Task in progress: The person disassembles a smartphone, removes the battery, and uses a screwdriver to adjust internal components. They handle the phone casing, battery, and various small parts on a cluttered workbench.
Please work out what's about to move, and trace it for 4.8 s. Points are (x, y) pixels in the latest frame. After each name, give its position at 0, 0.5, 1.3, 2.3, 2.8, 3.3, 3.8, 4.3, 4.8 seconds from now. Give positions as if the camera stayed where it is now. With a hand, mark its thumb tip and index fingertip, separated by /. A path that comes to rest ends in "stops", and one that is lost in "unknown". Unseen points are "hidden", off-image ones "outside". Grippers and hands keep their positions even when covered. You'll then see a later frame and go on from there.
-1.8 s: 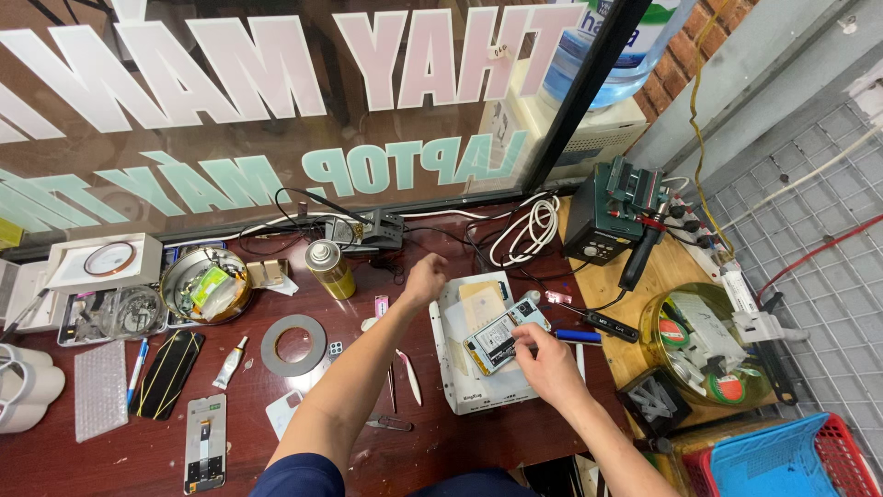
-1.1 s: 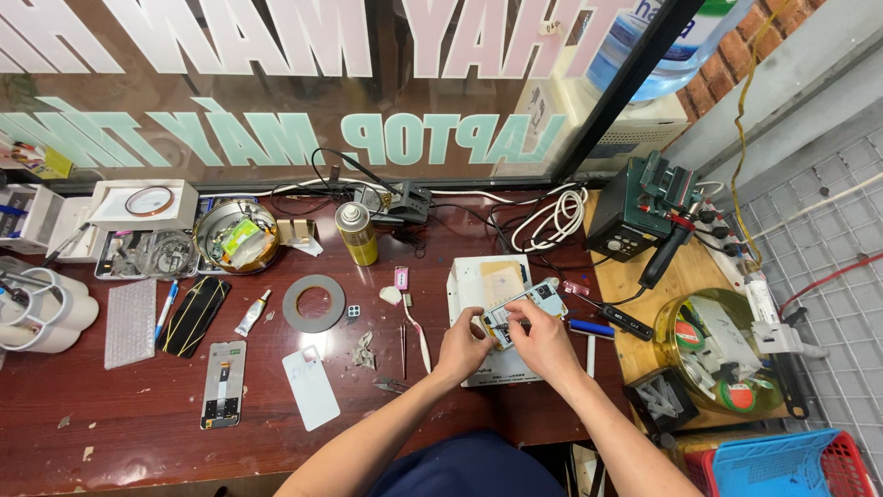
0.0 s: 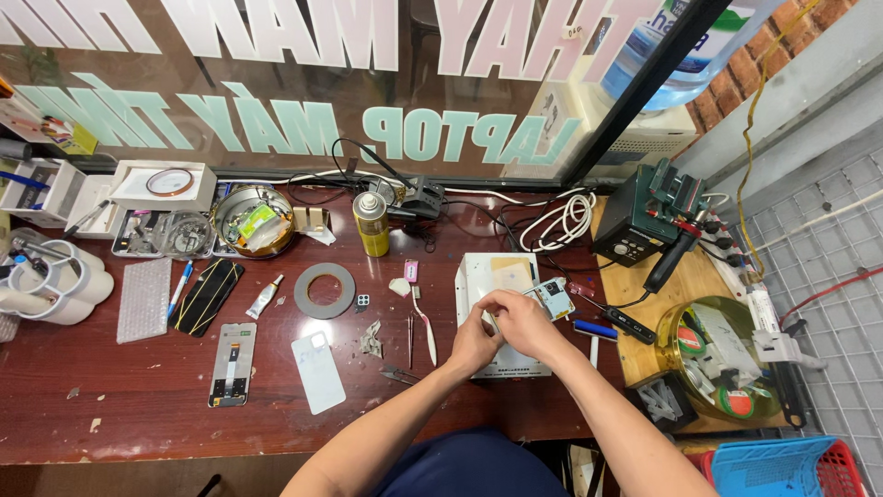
left hand: (507, 336)/(489, 308) (509, 339)/(494, 307) (506, 340)/(490, 306) (494, 324)/(505, 287) (498, 325)/(516, 303) (501, 325)/(517, 299) (493, 329)/(507, 295) (495, 316)/(510, 291) (506, 328)/(524, 305)
right hand: (501, 311)/(481, 303) (500, 307)/(486, 295) (501, 303)/(491, 298) (530, 302)/(517, 294) (539, 307)/(530, 298) stops

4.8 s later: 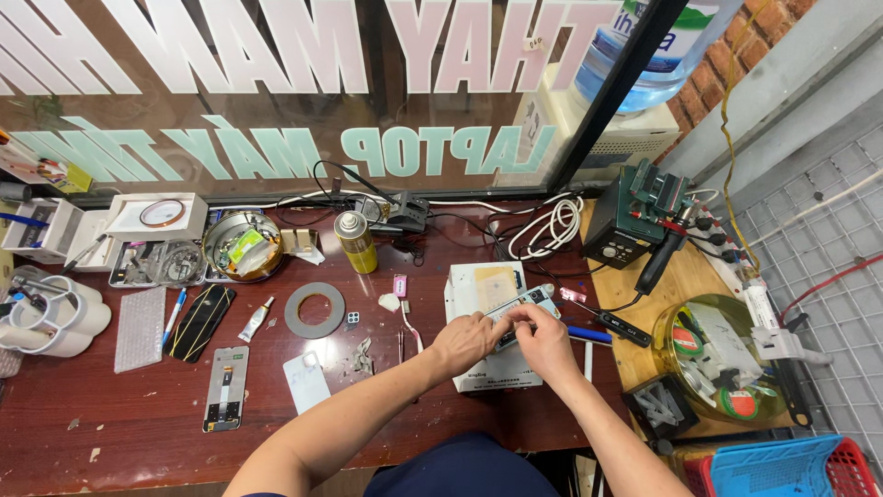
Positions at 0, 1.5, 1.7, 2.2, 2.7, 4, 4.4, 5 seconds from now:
left hand: (490, 341)/(506, 316) (498, 366)/(477, 312) (495, 358)/(477, 311) stops
right hand: (520, 322)/(511, 313) (515, 337)/(511, 323) (515, 339)/(511, 326) (501, 345)/(496, 330) (500, 345)/(489, 331) (492, 337)/(475, 328) (497, 342)/(479, 329) (508, 319)/(497, 313)

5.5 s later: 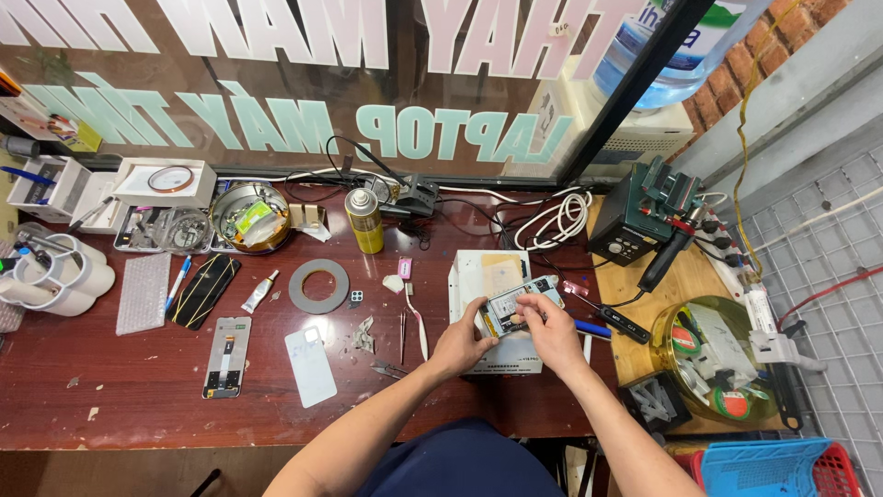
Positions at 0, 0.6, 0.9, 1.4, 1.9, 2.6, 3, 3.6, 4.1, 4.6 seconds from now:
right hand: (526, 309)/(517, 301) (510, 328)/(505, 315) (510, 322)/(509, 316) (505, 329)/(507, 318) (503, 324)/(502, 311) (506, 318)/(502, 312) (518, 325)/(499, 311) (570, 299)/(566, 293) (559, 299)/(554, 293) (559, 301)/(555, 295)

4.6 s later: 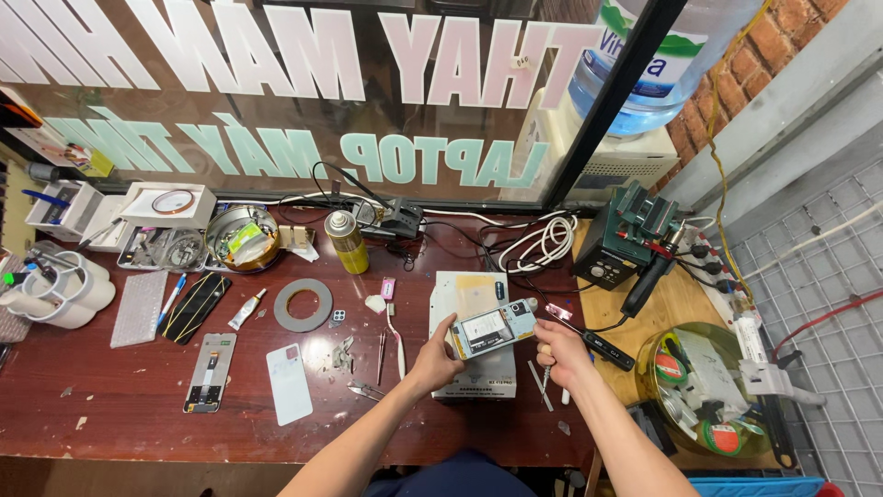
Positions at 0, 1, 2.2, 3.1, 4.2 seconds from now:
opened light-blue smartphone: (494, 329) (421, 342) (294, 372) (382, 294) (343, 291)
thin metal screwdriver: (381, 356) hidden hidden (413, 334) (463, 299)
white and pink toothbrush: (397, 338) (397, 338) (346, 340) stops
small pink box: (388, 289) (388, 289) (378, 286) (351, 298) (351, 298)
left hand: (461, 367)/(453, 315) (402, 325)/(438, 332) (278, 370)/(309, 365) (393, 309)/(378, 289) (330, 286)/(357, 285)
right hand: (537, 327)/(534, 321) (462, 315)/(456, 312) (389, 309)/(395, 286) (423, 299)/(419, 288) (450, 273)/(447, 263)

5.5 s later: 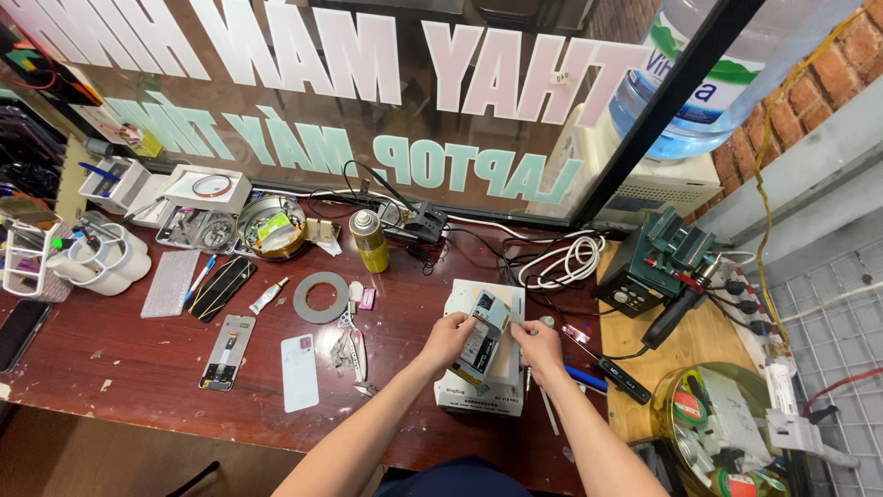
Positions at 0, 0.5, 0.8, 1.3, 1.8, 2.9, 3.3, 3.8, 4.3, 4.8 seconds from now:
thin metal screwdriver: (528, 362) (534, 322) (526, 326) (528, 330) (539, 332) (521, 324) (517, 325) (515, 326) (505, 322) (491, 317)
left hand: (474, 320)/(480, 328) (489, 355)/(480, 322) (491, 367)/(491, 340) (491, 367)/(490, 342) (499, 340)/(507, 336) (480, 335)/(482, 316) (480, 335)/(480, 312) stops
right hand: (513, 327)/(514, 330) (538, 314)/(542, 305) (524, 325)/(530, 310) (528, 324)/(534, 315) (543, 322)/(548, 316) (523, 323)/(529, 308) (519, 324)/(523, 309) (518, 324)/(521, 311) (507, 324)/(507, 310) (497, 314)/(486, 306)

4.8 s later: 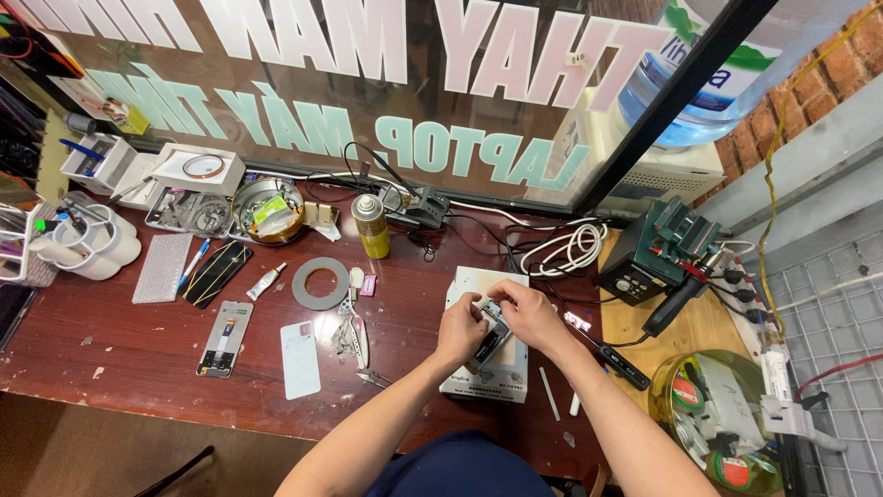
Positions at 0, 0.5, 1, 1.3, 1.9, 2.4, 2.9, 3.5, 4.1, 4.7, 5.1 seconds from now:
opened light-blue smartphone: (487, 334) (489, 335) (490, 335) (486, 338) (480, 328) (480, 328) (486, 332) (488, 329) (483, 327) (475, 326) (469, 312)
thin metal screwdriver: (497, 304) (521, 306) (527, 314) (521, 313) (516, 308) (522, 308) (521, 313) (537, 313) (521, 318) (544, 378) hidden
left hand: (483, 321)/(479, 297) (480, 307)/(495, 296) (490, 310)/(496, 300) (487, 314)/(497, 296) (397, 292)/(402, 282) (424, 279)/(425, 273) (483, 306)/(492, 288) (458, 338)/(457, 330) (454, 332)/(457, 331) (442, 337)/(447, 331) (433, 327)/(442, 320)
right hand: (503, 301)/(492, 292) (519, 302)/(517, 295) (529, 307)/(530, 302) (523, 304)/(525, 297) (518, 304)/(520, 296) (522, 307)/(526, 298) (525, 309)/(528, 299) (534, 315)/(538, 313) (521, 315)/(525, 315) (531, 333)/(526, 327) (510, 341)/(520, 338)

